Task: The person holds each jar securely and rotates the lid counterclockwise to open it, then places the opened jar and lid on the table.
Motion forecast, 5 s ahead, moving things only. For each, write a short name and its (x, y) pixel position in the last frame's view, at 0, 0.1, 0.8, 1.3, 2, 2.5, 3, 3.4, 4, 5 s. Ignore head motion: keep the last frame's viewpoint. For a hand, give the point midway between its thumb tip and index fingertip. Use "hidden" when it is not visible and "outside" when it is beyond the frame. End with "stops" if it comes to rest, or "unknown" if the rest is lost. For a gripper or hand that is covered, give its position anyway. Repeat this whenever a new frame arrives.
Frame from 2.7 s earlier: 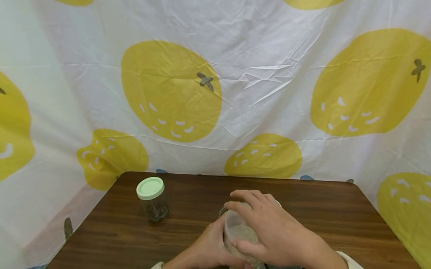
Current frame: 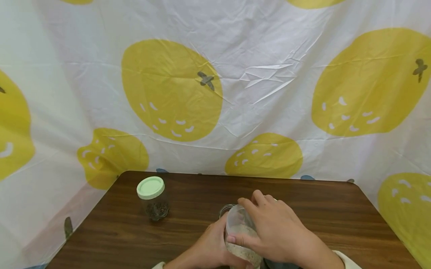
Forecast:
clear jar of white oats: (244, 248) (243, 248) (242, 246) (242, 245) (241, 244) (243, 244) (241, 244) (240, 244) (241, 245) (213, 211)
translucent plastic lid: (243, 224) (243, 224) (244, 228) (245, 230) (246, 231) (245, 229) (244, 230) (244, 230) (244, 232) (252, 213)
left hand: (243, 228) (242, 228) (241, 229) (243, 231) (242, 229) (242, 230) (241, 229) (241, 231) (240, 230) (212, 207)
right hand: (228, 213) (228, 213) (231, 221) (231, 229) (222, 225) (227, 217) (226, 222) (229, 228) (231, 230) (234, 207)

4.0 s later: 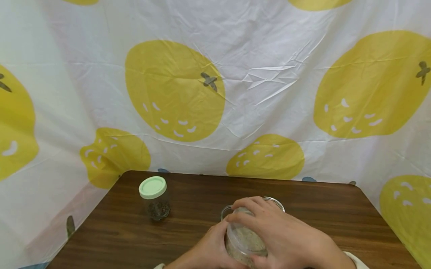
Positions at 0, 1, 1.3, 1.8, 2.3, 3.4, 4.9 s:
clear jar of white oats: (242, 246) (215, 212) (204, 204) (200, 210) (200, 212) (201, 215) (200, 216)
translucent plastic lid: (246, 232) (254, 214) (253, 220) (252, 224) (252, 226) (251, 229) (214, 254)
left hand: (242, 231) (214, 207) (204, 201) (198, 206) (198, 209) (198, 212) (188, 215)
right hand: (233, 230) (237, 207) (235, 211) (234, 217) (234, 217) (232, 221) (202, 247)

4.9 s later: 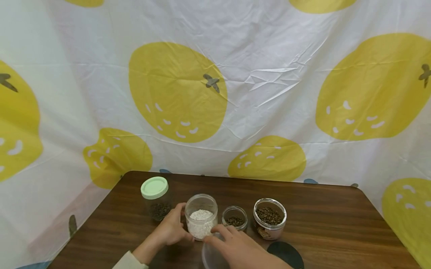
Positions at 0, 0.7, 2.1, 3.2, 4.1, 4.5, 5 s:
translucent plastic lid: (215, 255) (206, 261) (204, 262) (217, 260) stops
left hand: (189, 216) (187, 214) (186, 215) (156, 204) (162, 191) stops
right hand: (203, 248) (195, 253) (195, 255) (225, 236) (236, 235) (236, 236) (238, 232)

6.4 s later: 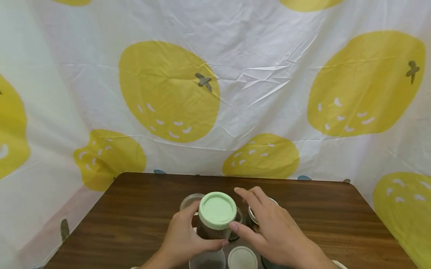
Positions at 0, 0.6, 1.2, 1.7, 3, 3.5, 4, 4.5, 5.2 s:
tall clear jar with dark contents: (214, 232) (223, 233) (224, 244) (227, 249) (229, 244) (228, 245) (228, 245) (229, 247) (234, 247)
mint green lid: (218, 209) (232, 217) (234, 226) (236, 232) (237, 221) stops
left hand: (218, 214) (232, 222) (238, 231) (238, 235) (239, 230) (238, 233) (238, 232) stops
right hand: (227, 201) (217, 207) (220, 217) (219, 224) (225, 211) (224, 214) (221, 214) (223, 220) (225, 207)

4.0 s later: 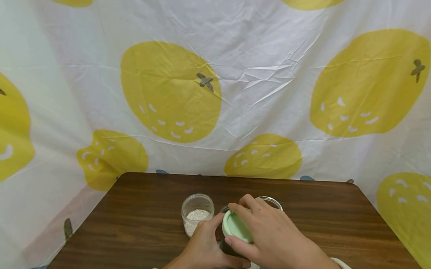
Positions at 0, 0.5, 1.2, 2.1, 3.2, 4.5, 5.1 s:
right hand: (223, 215) (225, 220) (227, 208) (224, 218) (226, 226) (226, 217) (225, 222)

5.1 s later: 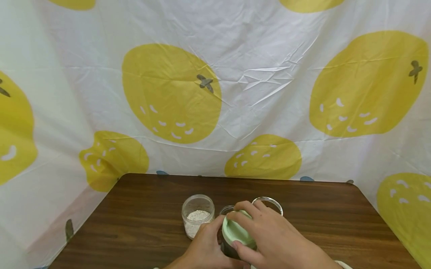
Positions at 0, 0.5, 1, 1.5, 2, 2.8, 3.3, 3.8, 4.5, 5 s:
right hand: (225, 222) (228, 224) (222, 220) (223, 223) (228, 229) (223, 211) (222, 214) (224, 218) (228, 227) (226, 229)

